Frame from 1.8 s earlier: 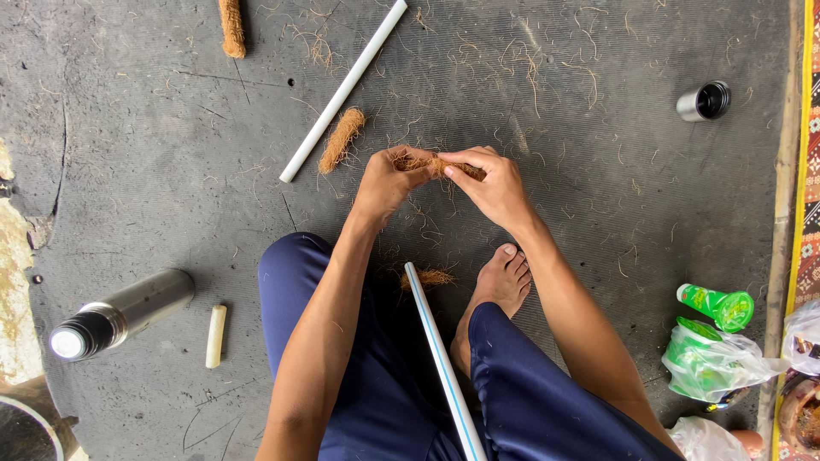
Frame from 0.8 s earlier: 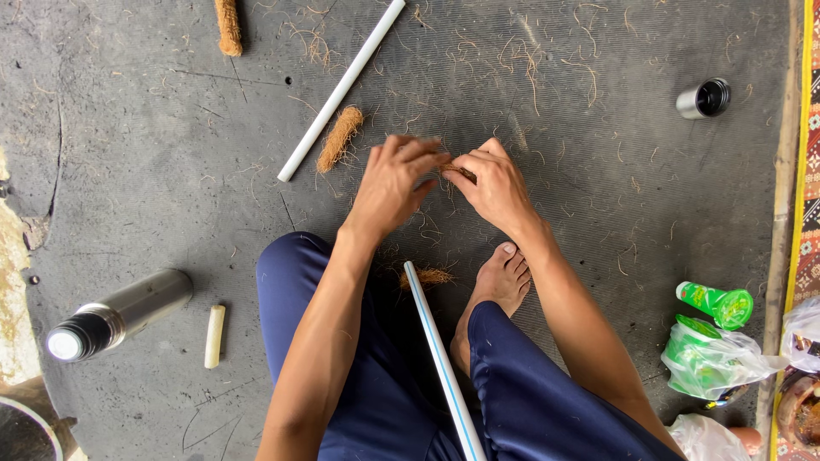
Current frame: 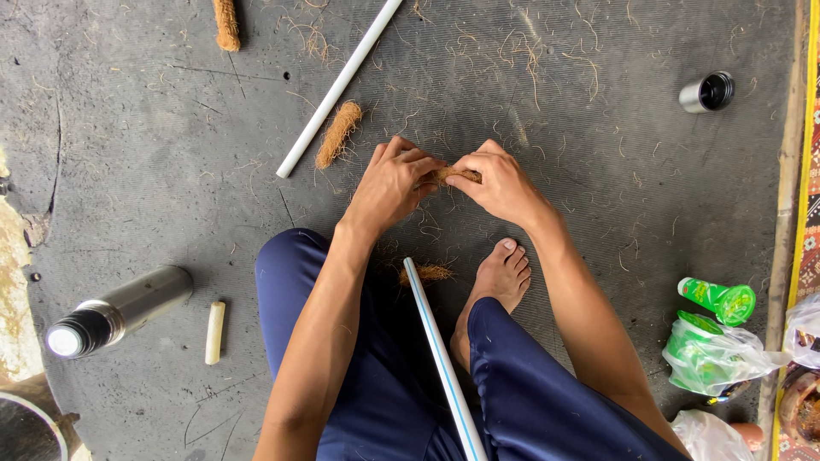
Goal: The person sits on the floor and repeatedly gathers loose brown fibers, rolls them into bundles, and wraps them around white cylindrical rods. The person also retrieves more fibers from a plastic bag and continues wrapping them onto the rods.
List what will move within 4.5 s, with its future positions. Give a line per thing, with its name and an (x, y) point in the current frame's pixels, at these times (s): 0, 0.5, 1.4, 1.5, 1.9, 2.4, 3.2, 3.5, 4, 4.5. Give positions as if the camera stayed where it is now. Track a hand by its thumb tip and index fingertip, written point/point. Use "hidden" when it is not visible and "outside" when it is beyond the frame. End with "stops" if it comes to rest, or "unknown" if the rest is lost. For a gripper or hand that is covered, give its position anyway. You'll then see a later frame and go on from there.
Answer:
long brown fiber bundle: (443, 173) (443, 181) (443, 173) (443, 173) (437, 154) (430, 160) (434, 159) (440, 193) stops
small brown fiber tuft: (427, 273) (427, 273) (427, 273) (427, 273) (427, 273) (427, 273) (427, 273) (427, 273) (448, 285) (489, 261)
long white pipe with blue stripe: (443, 362) (443, 362) (443, 362) (443, 362) (443, 362) (443, 362) (443, 362) (443, 362) (426, 431) (428, 448)
left hand: (438, 188)/(444, 161) (437, 189)/(437, 171) (438, 185)/(439, 169) (430, 181)/(430, 169) (407, 161)/(412, 134) (408, 158)/(416, 151) (400, 173)/(404, 131) (450, 383)/(464, 353) (435, 413)/(446, 408) (435, 459)/(452, 445)
right hand: (445, 184)/(450, 174) (445, 195)/(452, 177) (446, 186)/(449, 173) (450, 185)/(450, 167) (463, 159)/(467, 134) (443, 167)/(438, 150) (439, 209)/(435, 190) (427, 312)/(420, 277) (454, 279)/(460, 274) (488, 236)/(477, 217)

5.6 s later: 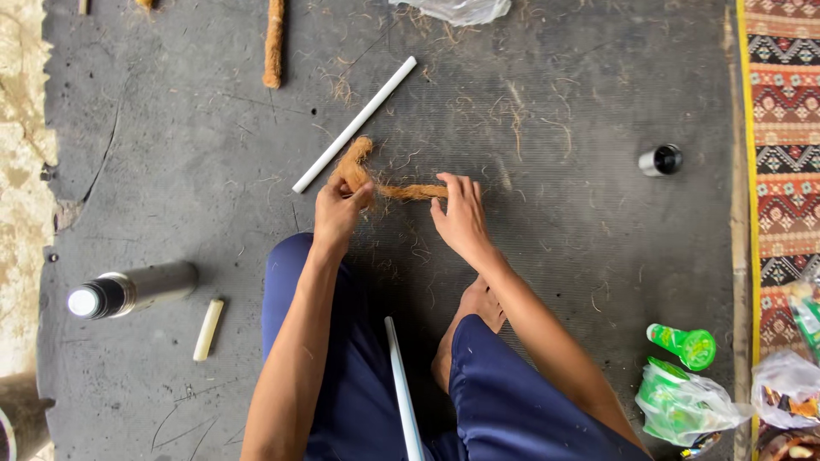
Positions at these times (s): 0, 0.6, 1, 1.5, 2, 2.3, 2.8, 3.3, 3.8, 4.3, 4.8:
long brown fiber bundle: (414, 192) (405, 190) (394, 207) (397, 203) (397, 203) (410, 199) (390, 201) stops
small brown fiber tuft: (354, 177) (359, 174) (359, 178) (371, 181) (367, 177) (377, 184) (388, 175) hidden hidden hidden hidden
left hand: (368, 186)/(367, 184) (364, 180)/(369, 167) (354, 178)/(376, 163) (369, 179)/(385, 181) (349, 168)/(382, 171) (365, 166)/(380, 176) (408, 196)/(413, 198) (364, 189)/(367, 163) (395, 198)/(395, 171) (393, 209)/(395, 183) (412, 207)/(416, 195)
right hand: (431, 201)/(438, 174) (399, 194)/(408, 173) (390, 201)/(396, 181) (401, 198)/(410, 178) (404, 198)/(414, 178) (413, 204)/(422, 187) (415, 179)/(401, 160) (388, 199)/(381, 172) (410, 187)/(404, 172) (405, 206)/(388, 189) (428, 148)/(427, 137)

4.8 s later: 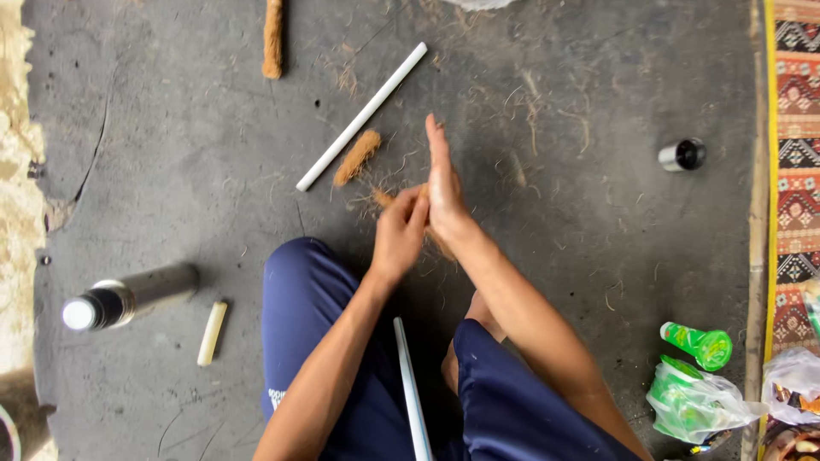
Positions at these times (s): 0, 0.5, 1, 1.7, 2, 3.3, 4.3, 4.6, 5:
long brown fiber bundle: (428, 230) (405, 208) (403, 210) (399, 213) (392, 206) (409, 198) (405, 202) (390, 192) (413, 211)
small brown fiber tuft: hidden (369, 185) (383, 177) (373, 168) (357, 161) (347, 163) (398, 176) (390, 166) (428, 184)
left hand: (427, 200)/(429, 186) (365, 161)/(369, 165) (374, 162)/(377, 162) (381, 168)/(381, 145) (358, 164)/(358, 139) (348, 159)/(357, 147) (404, 188)/(418, 186) (399, 181)/(419, 176) (414, 195)/(434, 161)
right hand: (445, 137)/(441, 124) (407, 213)/(413, 202) (409, 191)/(412, 181) (408, 198)/(408, 182) (409, 207)/(403, 192) (425, 195)/(424, 189) (419, 197)/(419, 180) (413, 205)/(412, 187) (444, 210)/(430, 181)

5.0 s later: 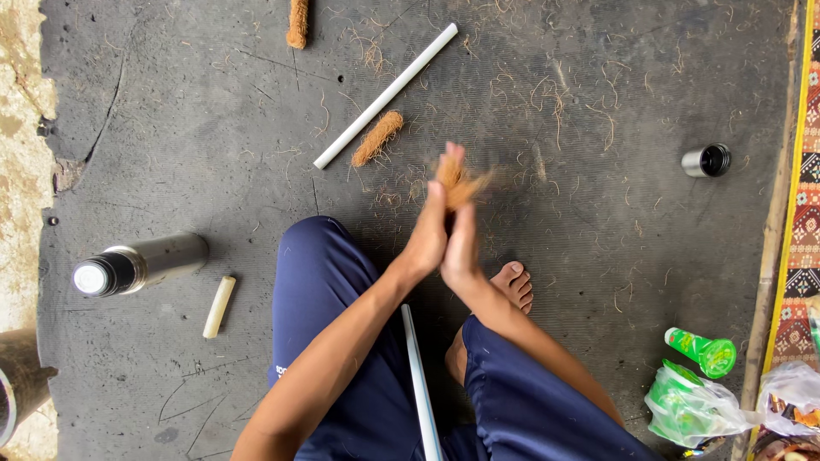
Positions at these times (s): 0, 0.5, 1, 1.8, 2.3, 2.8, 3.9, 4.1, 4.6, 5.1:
long brown fiber bundle: (459, 196) (452, 179) (454, 188) (439, 210) (438, 195) (446, 188) (441, 192) (442, 192) (435, 204) (431, 206)
small brown fiber tuft: (447, 173) (435, 178) (443, 167) (429, 156) (408, 156) (416, 160) (413, 165) (415, 167) (403, 167) (406, 169)
left hand: (434, 182)/(456, 149) (439, 193)/(435, 157) (430, 176)/(414, 140) (436, 175)/(430, 180) (425, 165)/(422, 177) (430, 179)/(427, 166) (432, 177)/(435, 175) (437, 179)/(438, 177) (423, 166)/(429, 162) (424, 167)/(425, 173)
right hand: (461, 201)/(447, 170) (458, 196)/(447, 161) (456, 196)/(430, 175) (432, 199)/(430, 187) (437, 196)/(441, 179) (447, 187)/(446, 186) (443, 187)/(438, 183) (441, 190)/(435, 184) (425, 204)/(420, 207) (423, 204)/(418, 208)

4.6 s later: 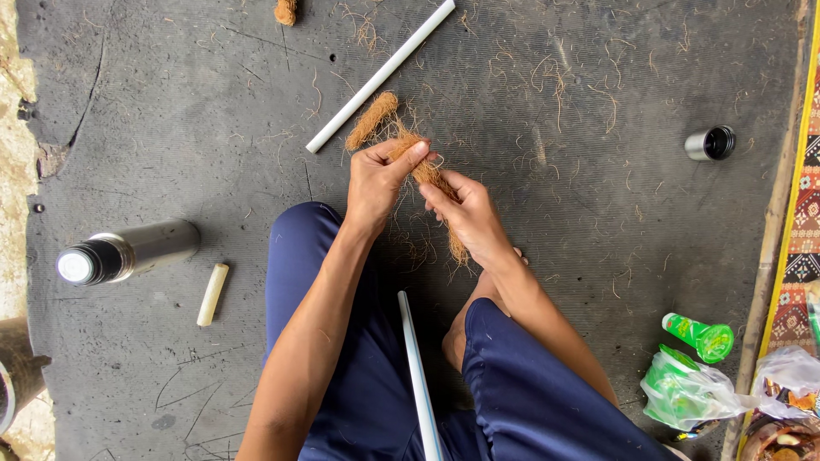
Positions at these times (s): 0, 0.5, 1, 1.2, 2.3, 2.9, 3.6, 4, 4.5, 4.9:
long brown fiber bundle: (436, 187) (432, 190) (421, 167) (451, 160) (417, 164) (418, 184) (405, 159) (409, 169) (402, 176) (476, 185)
left hand: (423, 147)/(429, 143) (424, 148)/(426, 154) (420, 152)/(438, 139) (449, 176)/(460, 148) (416, 159)/(408, 121) (413, 163)/(407, 128) (389, 141)/(407, 136) (372, 125)/(394, 118) (367, 108)/(392, 147) (434, 457)/(451, 445)
right hand: (425, 188)/(419, 191) (422, 187)/(418, 192) (430, 176)/(422, 157) (478, 150)/(473, 123) (430, 170)/(425, 134) (423, 180)/(430, 139) (434, 172)/(438, 147) (421, 197)/(417, 189) (419, 195)/(413, 201) (477, 209)/(473, 192)

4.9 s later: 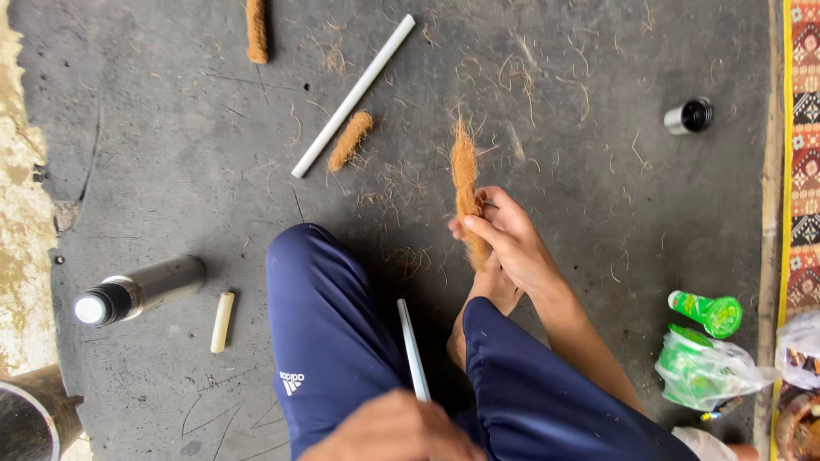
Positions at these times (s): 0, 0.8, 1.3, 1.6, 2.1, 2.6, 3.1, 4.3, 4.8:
long brown fiber bundle: (466, 195) (595, 221) (654, 392) outside outside outside (591, 433) (525, 390) (473, 360)
long white pipe with blue stripe: (416, 369) outside (529, 291) (524, 282) (522, 280) (516, 320) (506, 387) (466, 382) (493, 319)
left hand: (438, 454)/(457, 444) outside/(502, 460) (519, 336)/(525, 304) (516, 328)/(522, 298) (516, 319)/(523, 290) outside (522, 397)/(544, 392) (532, 395)/(503, 365) (476, 396)/(426, 326)
right hand: (469, 217)/(465, 202) (622, 247)/(575, 210) (704, 432)/(725, 390) outside outside outside outside/(703, 409) outside/(578, 341) (546, 422)/(593, 313)

